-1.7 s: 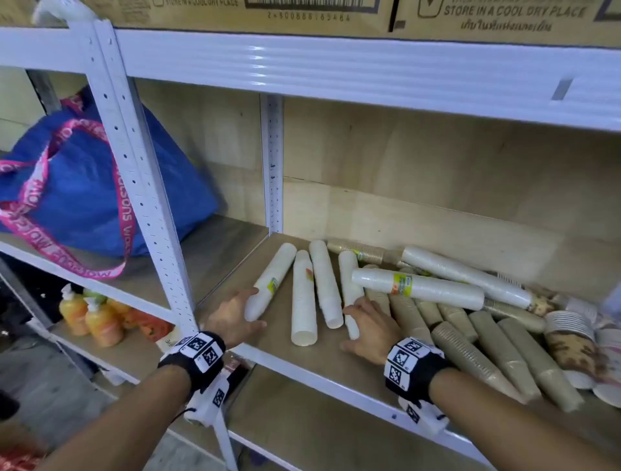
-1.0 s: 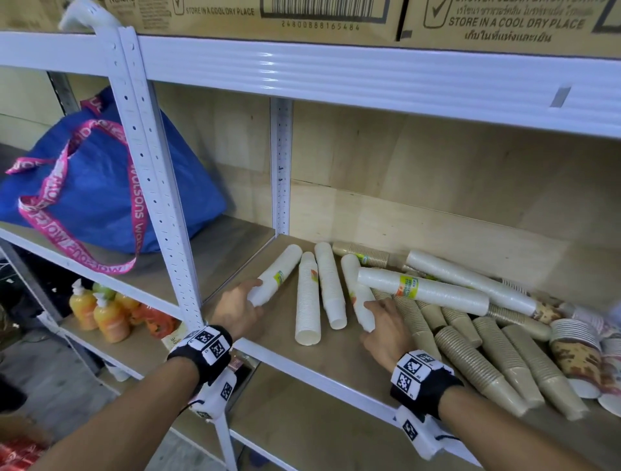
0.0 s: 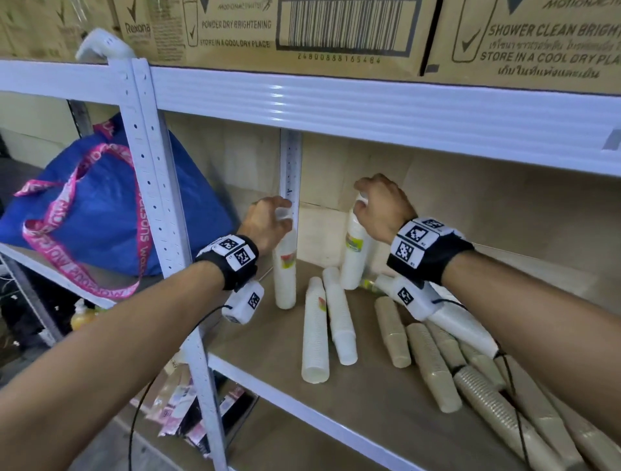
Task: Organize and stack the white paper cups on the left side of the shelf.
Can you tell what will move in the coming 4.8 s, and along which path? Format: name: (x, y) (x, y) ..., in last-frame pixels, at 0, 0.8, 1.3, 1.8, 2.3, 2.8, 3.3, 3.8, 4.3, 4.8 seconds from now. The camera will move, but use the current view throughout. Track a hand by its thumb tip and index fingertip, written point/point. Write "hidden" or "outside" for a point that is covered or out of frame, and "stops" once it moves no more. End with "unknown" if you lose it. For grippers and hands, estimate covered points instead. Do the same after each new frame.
stack of white paper cups: (285, 260) (274, 235) (275, 234) (272, 235) (270, 234) (274, 245) (277, 255) stops
stack of white paper cups: (355, 245) (291, 229) (290, 227) (288, 228) (285, 229) (296, 248) stops
stack of white paper cups: (315, 330) (315, 330) (315, 330) (315, 330) (315, 330) (315, 330) (315, 330) (316, 327) (310, 326) (299, 326)
left hand: (287, 218)/(289, 203) (281, 204)/(286, 195) (288, 206)/(291, 197) (287, 203)/(286, 193) (287, 201)/(283, 192) (293, 204)/(286, 186) (323, 294)/(317, 273) (334, 347)/(310, 314) (319, 347)/(305, 309) (302, 351)/(290, 321)
right hand: (361, 200)/(358, 190) (302, 207)/(297, 200) (299, 207)/(293, 199) (293, 208)/(294, 201) (292, 208)/(295, 196) (312, 223)/(319, 198) (343, 300)/(352, 273) (335, 345)/(349, 312) (342, 351)/(349, 329) (349, 351)/(358, 335)

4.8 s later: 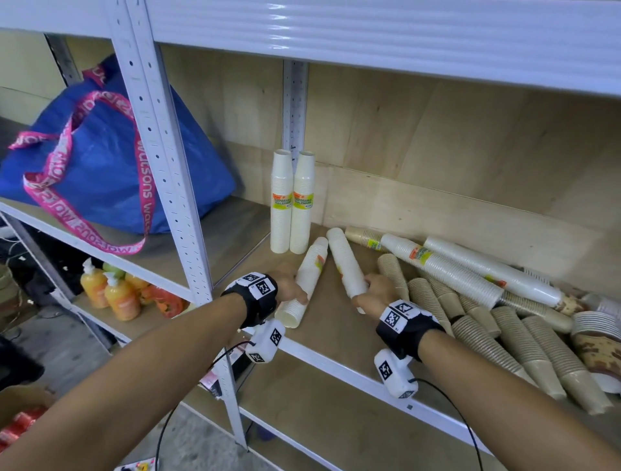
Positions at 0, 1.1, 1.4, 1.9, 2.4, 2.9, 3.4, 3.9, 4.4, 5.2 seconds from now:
stack of white paper cups: (305, 281) (311, 233) (310, 236) (310, 235) (312, 237) (310, 237) (286, 211) (275, 213) (276, 210) (289, 205)
stack of white paper cups: (347, 266) (337, 237) (335, 239) (335, 237) (337, 239) (336, 238) (317, 211) (300, 213) (299, 213) (315, 202)
left hand: (308, 303)/(296, 276) (311, 277)/(302, 245) (312, 277)/(302, 247) (322, 190)/(307, 172) (325, 182)/(321, 179) (322, 182)/(319, 170) (293, 163)/(293, 151) (280, 167)/(280, 155) (284, 157)/(284, 147) (393, 155)/(396, 142)
right hand: (353, 302)/(361, 289) (345, 188)/(342, 180) (340, 190)/(339, 175) (341, 186)/(338, 170) (342, 187)/(339, 171) (338, 189)/(336, 176) (322, 163)/(321, 151) (300, 169)/(300, 162) (301, 169)/(298, 157) (457, 174)/(458, 162)

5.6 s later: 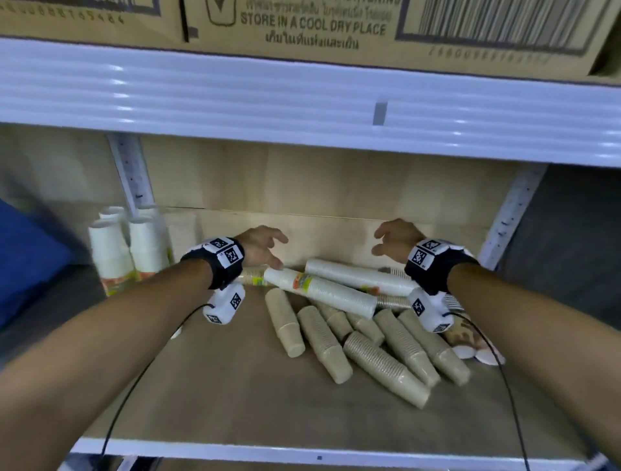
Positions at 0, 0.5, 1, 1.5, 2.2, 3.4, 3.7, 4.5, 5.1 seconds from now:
stack of white paper cups: (321, 290) (325, 292) (324, 289) (324, 266) (264, 238) (90, 316) (91, 322) stops
stack of white paper cups: (361, 279) (353, 275) (355, 277) (362, 266) (317, 235) (144, 297) (138, 307) stops
left hand: (283, 266)/(287, 242) (281, 294)/(290, 266) (285, 288)/(288, 269) (290, 250)/(290, 237) (261, 189)/(261, 165) (92, 263)/(91, 233) (95, 271)/(93, 244) (98, 248)/(94, 237) (92, 250)/(101, 238)
right hand: (372, 252)/(374, 238) (386, 290)/(391, 272) (385, 295)/(391, 275) (384, 272)/(394, 261) (316, 202)/(324, 174) (123, 256)/(120, 223) (115, 269)/(115, 240) (119, 250)/(121, 234) (121, 250)/(123, 232)

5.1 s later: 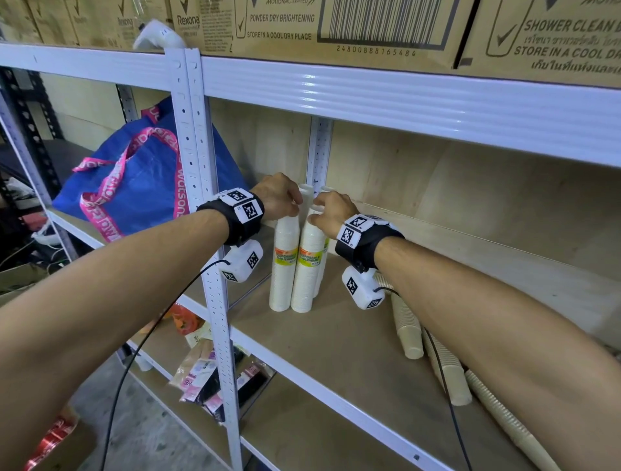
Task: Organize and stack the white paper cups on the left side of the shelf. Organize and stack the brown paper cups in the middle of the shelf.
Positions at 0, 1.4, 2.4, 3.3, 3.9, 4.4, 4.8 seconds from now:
stack of white paper cups: (284, 258) (293, 242) stops
stack of white paper cups: (309, 259) (320, 243) stops
stack of brown paper cups: (408, 327) (407, 327) (409, 329) (413, 308) stops
stack of brown paper cups: (448, 371) (448, 371) (440, 350) (439, 321) stops
left hand: (296, 209)/(301, 203) (415, 309)/(430, 296) (401, 351)/(421, 335) (427, 302)/(422, 287) (436, 287)/(426, 277) (434, 286)/(430, 277) (433, 284)/(430, 273)
right hand: (312, 215)/(314, 203) (454, 316)/(462, 306) (431, 377)/(455, 353) (449, 305)/(457, 301) (444, 297)/(449, 287) (442, 291)/(453, 282) (435, 293)/(451, 279)

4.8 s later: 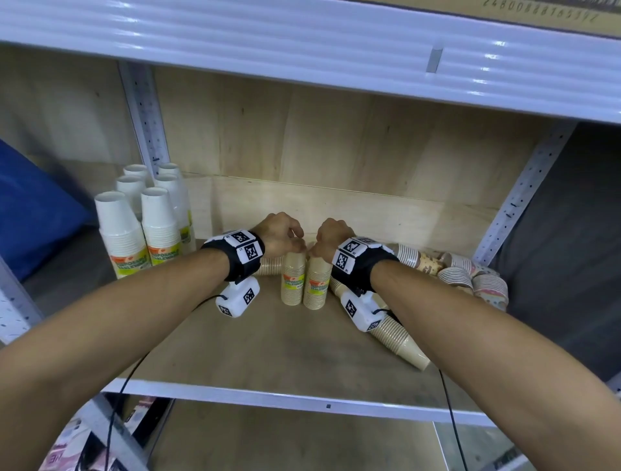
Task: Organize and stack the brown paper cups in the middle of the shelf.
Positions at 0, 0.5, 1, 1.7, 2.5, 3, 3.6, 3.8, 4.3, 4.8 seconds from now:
stack of brown paper cups: (293, 276) (283, 280) (233, 264) (228, 253) (225, 248) stops
stack of brown paper cups: (317, 280) (311, 279) (266, 267) (254, 240) stops
stack of brown paper cups: (337, 279) (337, 279) (337, 279) (337, 279) (337, 279) (337, 279) (342, 286) (348, 291) (340, 280) (337, 282)
stack of brown paper cups: (396, 338) (396, 338) (396, 338) (396, 338) (396, 338) (396, 338) (396, 338) (396, 338) (390, 331) (384, 331)
left hand: (308, 244)/(303, 235) (287, 248)/(292, 242) (229, 228)/(229, 226) (221, 227)/(222, 221) (217, 220)/(220, 211) (259, 204)/(264, 187) (343, 272)/(355, 256) (347, 291)/(359, 279) (352, 302)/(360, 298) (345, 307)/(359, 296)
right hand: (312, 252)/(323, 235) (302, 251)/(314, 239) (255, 242)/(264, 230) (240, 227)/(249, 216) (237, 221)/(250, 219) (289, 218)/(295, 206) (375, 279)/(384, 274) (390, 310)/(398, 300) (393, 344)/(401, 330) (389, 353)/(399, 326)

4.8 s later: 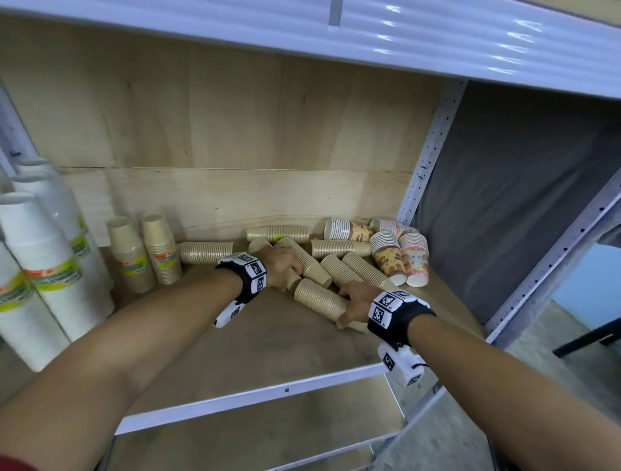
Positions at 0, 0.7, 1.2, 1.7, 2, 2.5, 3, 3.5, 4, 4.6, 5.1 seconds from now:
stack of brown paper cups: (277, 266) (263, 250) (255, 262) (250, 271) (250, 274) (250, 275) (249, 275) (248, 277) (247, 277) (247, 277) (231, 271)
stack of brown paper cups: (329, 305) (320, 277) (285, 266) (278, 273) (277, 273) (277, 273) (278, 273) (275, 274) (275, 275) (276, 275) (261, 271)
left hand: (288, 290)/(300, 276) (276, 240)/(273, 226) (261, 244)/(257, 233) (260, 245)/(250, 233) (259, 238)/(251, 232) (260, 240)/(254, 234) (258, 240)/(252, 231) (254, 243)/(254, 234) (255, 243)/(254, 233) (255, 243)/(254, 232) (235, 238)/(238, 226)
right hand: (337, 324)/(342, 297) (323, 268)/(328, 253) (288, 253)/(285, 237) (269, 249)/(274, 235) (272, 247)/(275, 237) (273, 245)/(277, 240) (278, 244)/(278, 237) (274, 243)/(272, 234) (266, 244)/(272, 232) (271, 246)/(272, 239) (258, 240)/(256, 233)

